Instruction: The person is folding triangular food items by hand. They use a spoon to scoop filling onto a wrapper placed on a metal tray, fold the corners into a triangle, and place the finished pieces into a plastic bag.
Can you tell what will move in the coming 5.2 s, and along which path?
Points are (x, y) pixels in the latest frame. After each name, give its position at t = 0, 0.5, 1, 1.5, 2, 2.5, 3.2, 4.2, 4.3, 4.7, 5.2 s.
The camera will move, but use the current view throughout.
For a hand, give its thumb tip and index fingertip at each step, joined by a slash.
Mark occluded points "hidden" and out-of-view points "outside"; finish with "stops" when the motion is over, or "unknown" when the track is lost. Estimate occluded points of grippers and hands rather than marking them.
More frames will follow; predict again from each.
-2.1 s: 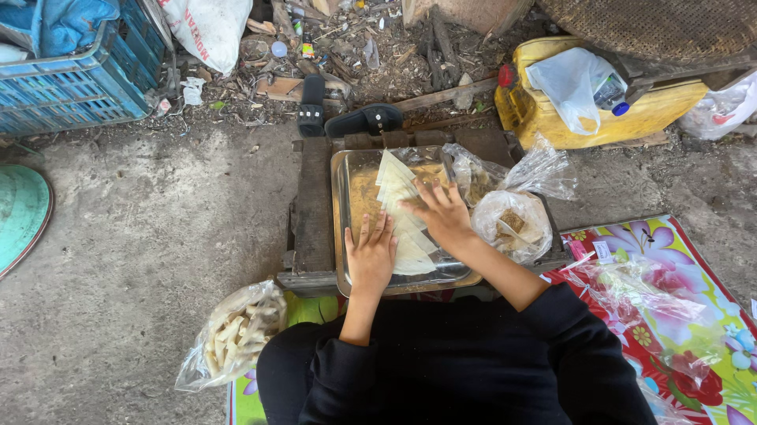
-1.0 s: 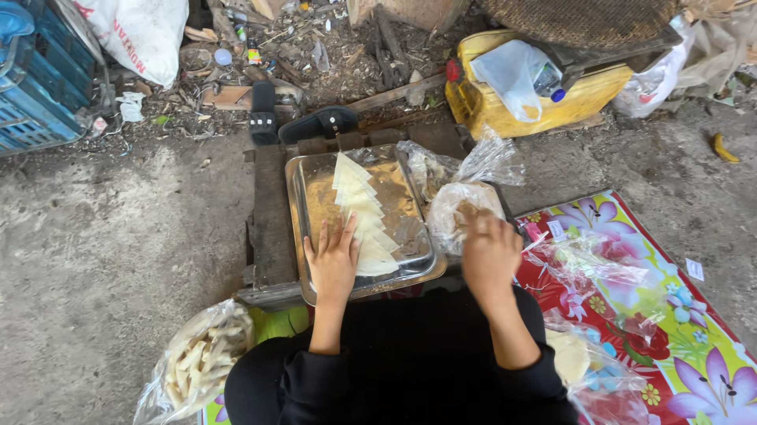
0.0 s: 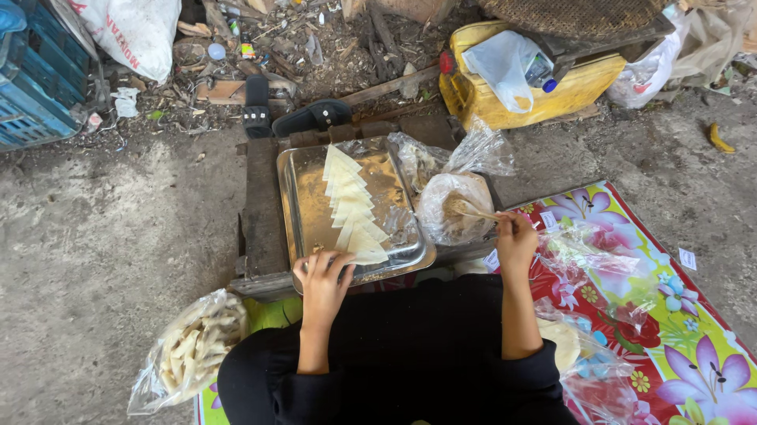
white plastic spoon: (471, 210) (388, 246) (374, 249) (372, 247) (383, 240) (451, 220) stops
triangular pastry wrapper: (365, 250) (365, 250) (365, 250) (365, 250) (365, 250) (363, 254) (363, 254) (353, 243) (353, 242) (352, 238) (351, 234)
left hand: (353, 267)/(351, 257) (350, 265)/(347, 254) (344, 266)/(335, 247) (354, 260)/(343, 245) (354, 261)/(344, 245) (355, 269)/(354, 255) (359, 269)/(356, 248) (350, 249)/(348, 244) (351, 256)/(347, 244) (349, 247)/(345, 244) (349, 246)/(346, 235)
right hand: (505, 218)/(499, 216) (419, 245)/(413, 244) (405, 254)/(400, 247) (404, 254)/(398, 248) (415, 246)/(412, 242) (474, 231)/(472, 224) (382, 281)/(376, 268) (357, 247)/(356, 244) (357, 250)/(357, 243) (355, 240)/(358, 237) (354, 238)/(359, 235)

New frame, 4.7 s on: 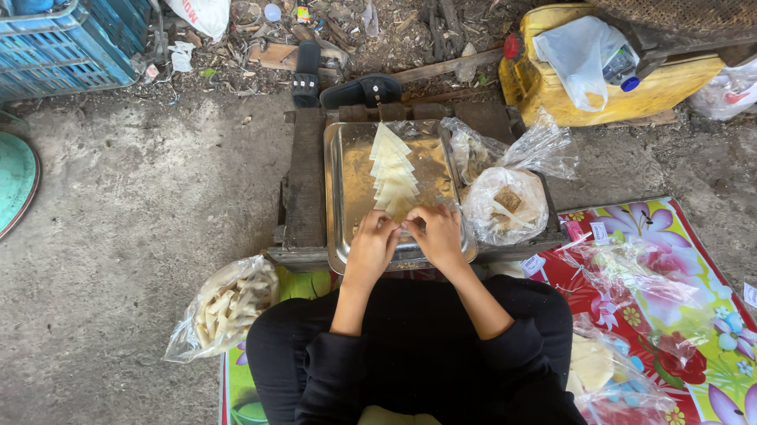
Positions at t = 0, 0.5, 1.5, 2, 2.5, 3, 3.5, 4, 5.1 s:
white plastic spoon: (510, 215) (510, 215) (510, 215) (510, 215) (510, 215) (510, 215) (510, 215) (510, 215) (526, 214)
triangular pastry wrapper: (400, 221) (399, 216) (398, 208) (396, 203) (394, 201) (403, 198) (361, 221) hidden hidden
left hand: (399, 230)/(395, 226) (398, 229)/(397, 218) (397, 225)/(396, 213) (398, 225)/(395, 213) (395, 223)/(395, 204) (398, 203)/(396, 197) (349, 230)/(353, 215) (202, 311)/(197, 309) (381, 254)/(378, 243)
right hand: (404, 223)/(408, 221) (403, 221)/(408, 219) (408, 222)/(405, 218) (406, 219)/(404, 212) (407, 211)/(404, 201) (437, 202)/(432, 190) (457, 218)/(452, 201) (509, 227)/(526, 217) (563, 224)/(557, 227)

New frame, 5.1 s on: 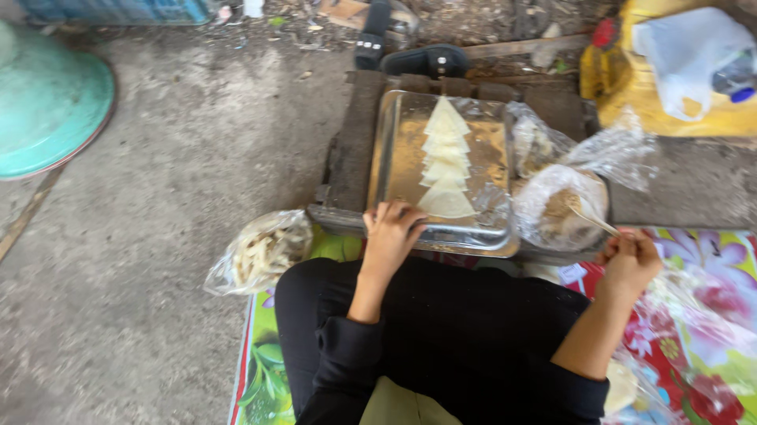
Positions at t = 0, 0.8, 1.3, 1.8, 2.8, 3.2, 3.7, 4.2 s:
white plastic spoon: (587, 215) (462, 205) (465, 200) (571, 213) (565, 215) stops
triangular pastry wrapper: (446, 202) (446, 202) (446, 202) (455, 202) (451, 199) (449, 199) (448, 193) (450, 185)
left hand: (425, 227)/(424, 216) (423, 211)/(414, 196) (430, 209)/(426, 193) (437, 214)/(442, 206) (438, 204)/(438, 203) (439, 217)/(445, 207) (440, 206)/(441, 203) (447, 203)/(442, 193)
right hand: (627, 233)/(620, 234) (493, 217)/(490, 212) (492, 222)/(491, 214) (612, 230)/(605, 229) (454, 223)/(465, 208) (457, 216)/(463, 196) (447, 217)/(449, 203) (452, 197)/(454, 192)

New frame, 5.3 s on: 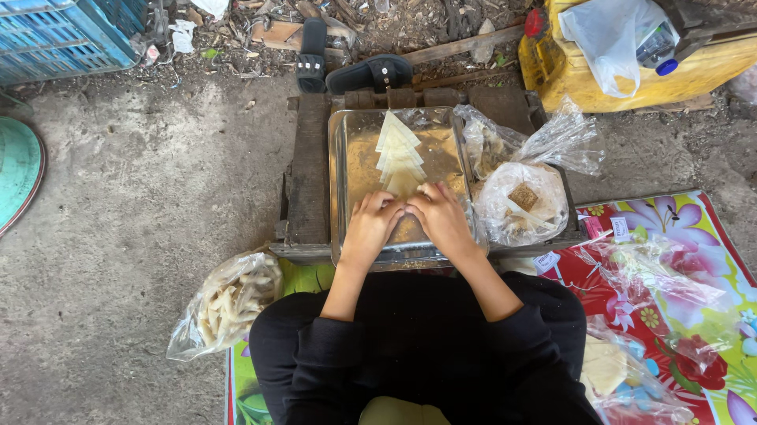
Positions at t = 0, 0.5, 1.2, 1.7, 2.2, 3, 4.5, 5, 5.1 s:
white plastic spoon: (524, 214) (524, 214) (524, 214) (524, 214) (524, 214) (524, 214) (539, 211) (449, 190) (426, 190)
left hand: (401, 217)/(399, 206) (399, 213)/(398, 202) (397, 210)/(397, 194) (396, 210)/(397, 190) (390, 205)/(386, 199) (383, 206)/(381, 195) (390, 199)/(388, 186) stops
right hand: (406, 212)/(409, 205) (407, 206)/(407, 199) (408, 198)/(408, 195) (405, 199)/(407, 191) (414, 191)/(413, 183) (242, 294)/(221, 273) (569, 221)/(570, 219) (477, 199)/(473, 193) (449, 192)/(449, 188)

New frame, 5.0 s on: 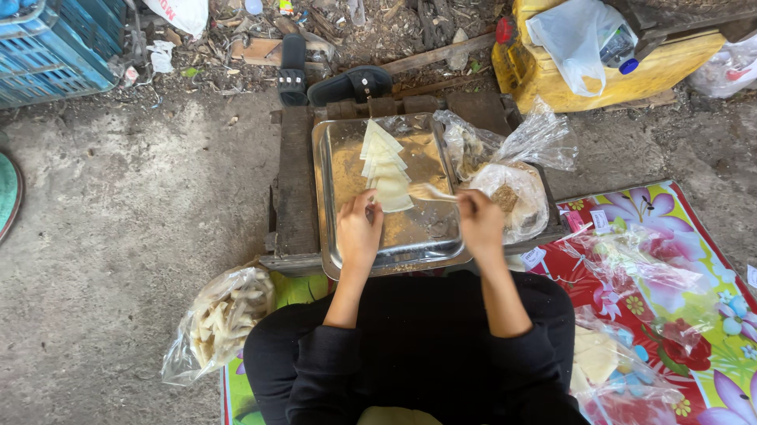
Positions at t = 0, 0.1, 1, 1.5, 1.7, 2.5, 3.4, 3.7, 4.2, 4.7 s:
white plastic spoon: (435, 194) (414, 195) (419, 188) (511, 214) (511, 206) stops
triangular pastry wrapper: (394, 198) (394, 198) (394, 198) (397, 200) (398, 200) (391, 196) (391, 182) (388, 176) stops
left hand: (377, 206)/(374, 192) (378, 205)/(373, 192) (382, 207)/(378, 190) (387, 215)/(391, 201) (390, 215)/(388, 197) (383, 210)/(386, 200) (386, 186)/(383, 181) (385, 186)/(379, 183) (387, 193)/(385, 188) (385, 184)/(384, 184)
right hand: (463, 201)/(458, 195) (436, 196)/(435, 192) (446, 194)/(445, 193) (542, 220)/(545, 217) (522, 221)/(531, 199) (402, 207)/(408, 203) (399, 188)/(398, 182) (398, 183)/(397, 178) stops

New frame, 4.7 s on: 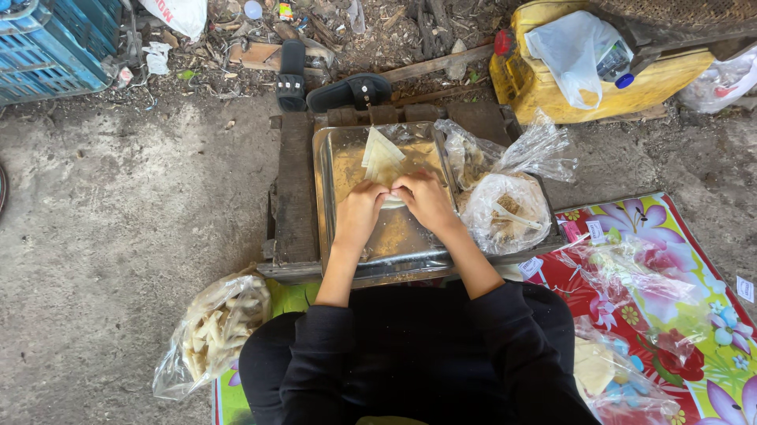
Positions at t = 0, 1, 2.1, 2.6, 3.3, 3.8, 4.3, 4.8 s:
triangular pastry wrapper: (389, 183) (389, 182) (384, 179) (383, 175) (384, 173) (384, 171) (388, 166) (391, 165)
left hand: (386, 193)/(385, 193) (385, 198)/(383, 193) (380, 197)/(381, 182) (381, 196)/(381, 180) (379, 196)/(379, 177) (379, 194)/(374, 179) (380, 211)/(380, 206) (380, 213)/(380, 207)
right hand: (394, 192)/(395, 188) (395, 195)/(395, 189) (394, 189)/(392, 183) (394, 182)/(389, 177) (394, 182)/(389, 175) (399, 179)/(387, 167) (386, 170)/(385, 164) (383, 172)/(388, 159)

